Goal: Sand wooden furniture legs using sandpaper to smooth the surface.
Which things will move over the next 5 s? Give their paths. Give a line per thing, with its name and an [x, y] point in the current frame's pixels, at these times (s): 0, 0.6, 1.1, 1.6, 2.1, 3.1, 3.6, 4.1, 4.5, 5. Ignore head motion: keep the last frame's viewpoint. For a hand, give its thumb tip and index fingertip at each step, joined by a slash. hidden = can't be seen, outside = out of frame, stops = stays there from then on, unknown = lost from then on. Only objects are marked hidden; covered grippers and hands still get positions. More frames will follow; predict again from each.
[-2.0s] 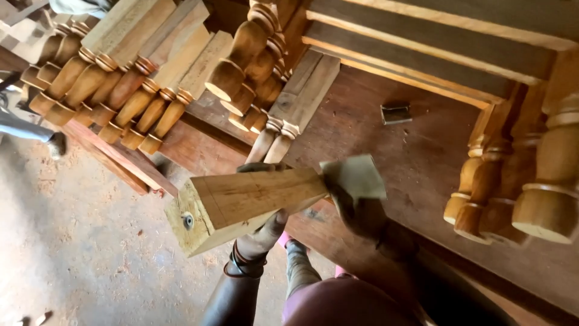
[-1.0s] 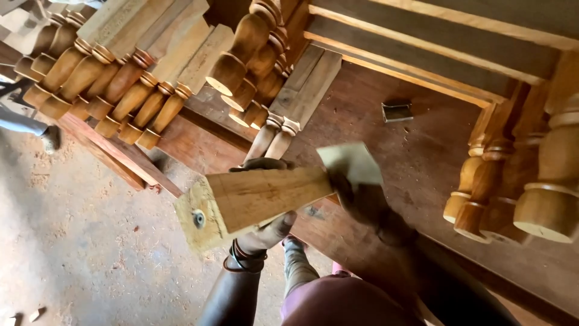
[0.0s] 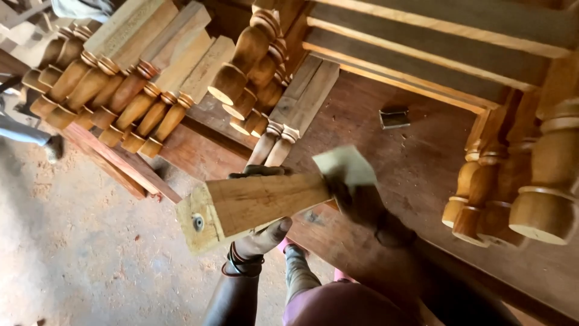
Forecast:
pale green sandpaper sheet: [346, 168] [355, 163] [356, 179] [357, 176] [352, 164] [362, 186] [360, 154] [349, 161] [350, 165] [357, 182]
left hand: [289, 219]/[258, 169] [281, 215]/[233, 161] [289, 202]/[247, 164] [296, 205]/[253, 167] [295, 204]/[246, 166] [295, 216]/[252, 166] [280, 221]/[252, 162] [289, 223]/[261, 166] [291, 213]/[260, 172] [293, 209]/[263, 170]
right hand: [332, 180]/[331, 178] [336, 182]/[331, 174] [335, 185]/[330, 175] [335, 188]/[334, 174] [335, 184]/[334, 180] [340, 191]/[335, 183] [341, 175]/[339, 179] [336, 185]/[332, 182] [336, 184]/[334, 181] [340, 195]/[336, 183]

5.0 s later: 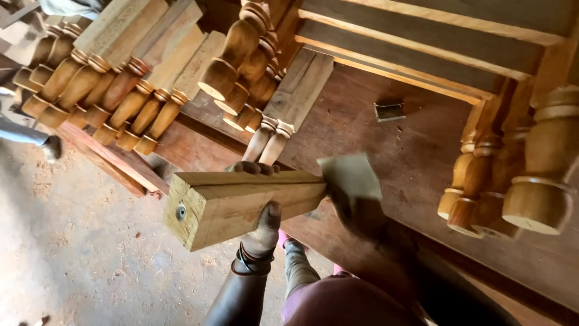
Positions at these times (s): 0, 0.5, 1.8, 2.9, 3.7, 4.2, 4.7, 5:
unvarnished turned wooden leg: [269, 197] [269, 198] [266, 201] [274, 204] [275, 202] [283, 198] [271, 199] [277, 207]
pale green sandpaper sheet: [350, 176] [348, 174] [340, 151] [346, 169] [346, 164] [343, 148] [354, 174] [349, 163]
left hand: [282, 205]/[251, 167] [280, 205]/[246, 166] [259, 226]/[239, 172] [280, 233]/[255, 179] [282, 231]/[255, 178] [286, 232]/[265, 173] [277, 222]/[232, 167] [293, 227]/[249, 173]
right hand: [333, 189]/[329, 178] [329, 183]/[327, 180] [325, 174]/[325, 178] [328, 178]/[331, 180] [332, 186]/[331, 181] [331, 177]/[332, 177] [334, 197]/[329, 187] [333, 184]/[328, 180]

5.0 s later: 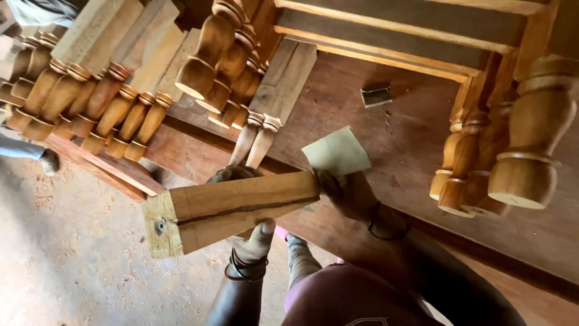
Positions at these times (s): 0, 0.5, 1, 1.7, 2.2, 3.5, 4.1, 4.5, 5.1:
pale green sandpaper sheet: [337, 153] [343, 165] [339, 164] [348, 179] [337, 153] [347, 184] [339, 158] [340, 164] [348, 177]
left hand: [274, 222]/[229, 171] [275, 228]/[230, 177] [269, 220]/[235, 177] [265, 223]/[232, 178] [269, 234]/[233, 172] [259, 208]/[210, 179] [267, 213]/[219, 184] [271, 214]/[219, 184] [270, 215]/[219, 191]
right hand: [321, 176]/[317, 172] [324, 181]/[324, 174] [322, 176]/[321, 167] [321, 175]/[325, 177] [322, 174]/[320, 172] [325, 185]/[324, 179] [328, 187]/[320, 177] [329, 192]/[320, 180] [328, 194]/[324, 181]

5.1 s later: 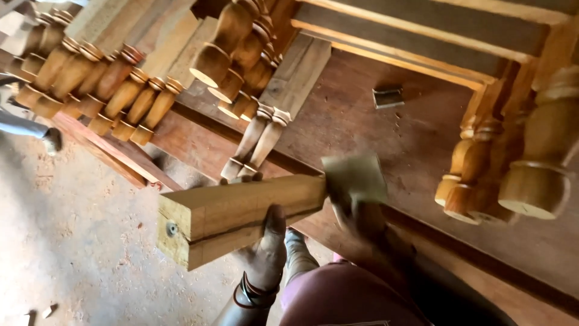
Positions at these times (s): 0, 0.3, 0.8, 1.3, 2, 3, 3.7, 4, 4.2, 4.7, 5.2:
unvarnished turned wooden leg: [267, 206] [268, 211] [260, 184] [259, 199] [258, 199] [257, 191] [259, 196] [257, 193] [261, 193] [258, 192] [256, 202]
pale green sandpaper sheet: [355, 177] [358, 195] [339, 151] [343, 174] [338, 160] [339, 163] [345, 175] [338, 153] [344, 156] [339, 145] [337, 118]
left hand: [280, 209]/[229, 182] [278, 212]/[225, 184] [277, 194]/[235, 154] [271, 209]/[239, 168] [276, 211]/[245, 169] [268, 202]/[236, 175] [278, 204]/[244, 175] [281, 206]/[247, 174] [283, 208]/[250, 176] [284, 206]/[260, 177] [281, 217]/[244, 173]
right hand: [334, 193]/[330, 180] [330, 191]/[328, 177] [320, 167]/[315, 158] [312, 163]/[311, 164] [321, 176]/[314, 165] [316, 166]/[312, 163] [320, 173]/[313, 162] [318, 169]/[314, 165] [320, 168]/[320, 167] [322, 169]/[321, 165] [322, 143]/[328, 159]

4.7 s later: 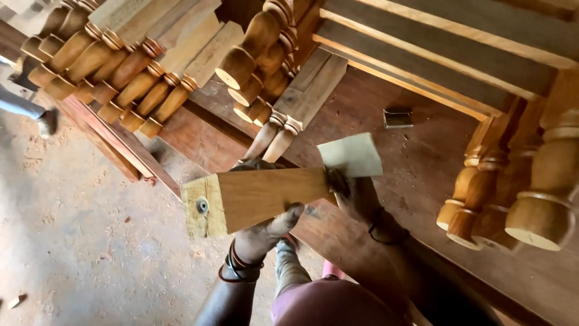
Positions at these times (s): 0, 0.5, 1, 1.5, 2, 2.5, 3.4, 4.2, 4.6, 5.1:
unvarnished turned wooden leg: [276, 192] [275, 201] [275, 202] [283, 205] [282, 206] [281, 205] [279, 204] [264, 225] [306, 226] [294, 244]
pale green sandpaper sheet: [351, 156] [352, 130] [357, 169] [354, 154] [356, 163] [367, 136] [350, 163] [380, 192] [373, 191] [373, 191]
left hand: [300, 209]/[279, 177] [300, 219]/[266, 172] [300, 222]/[262, 171] [306, 217]/[277, 182] [305, 220]/[284, 197] [295, 227]/[273, 180] [287, 224]/[258, 178] [208, 260]/[223, 243] [221, 260]/[242, 241] [191, 274]/[215, 234]
right hand: [331, 177]/[331, 173] [334, 152]/[338, 168] [334, 178]/[333, 180] [336, 178]/[335, 176] [332, 184]/[334, 179] [345, 158]/[342, 162] [330, 178]/[329, 179] [364, 198]/[359, 211] [322, 236]/[317, 202] [364, 243]/[367, 227]

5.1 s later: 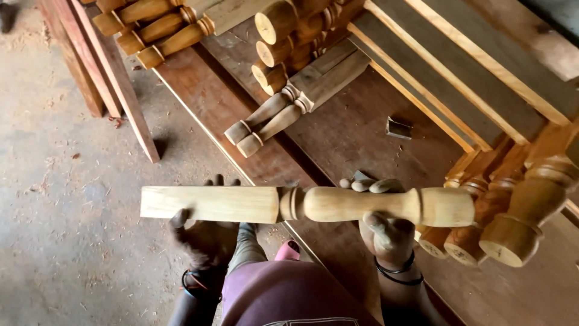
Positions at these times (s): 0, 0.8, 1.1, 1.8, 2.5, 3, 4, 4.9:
unvarnished turned wooden leg: [306, 205] [312, 217] [307, 219] [261, 189] [321, 136] [315, 120] [315, 114] hidden
left hand: [184, 210]/[211, 181] [192, 222]/[201, 194] [205, 224]/[210, 192] [211, 170]/[214, 147] [252, 193]/[253, 174] [235, 193]/[233, 178] [260, 178]/[241, 153] [208, 163]/[203, 152]
right hand: [368, 222]/[376, 207] [368, 231]/[376, 204] [353, 231]/[354, 205] [307, 238]/[316, 191] [305, 152]/[314, 146] [327, 120]/[344, 124] [312, 123]/[329, 114] [272, 98]/[291, 77]

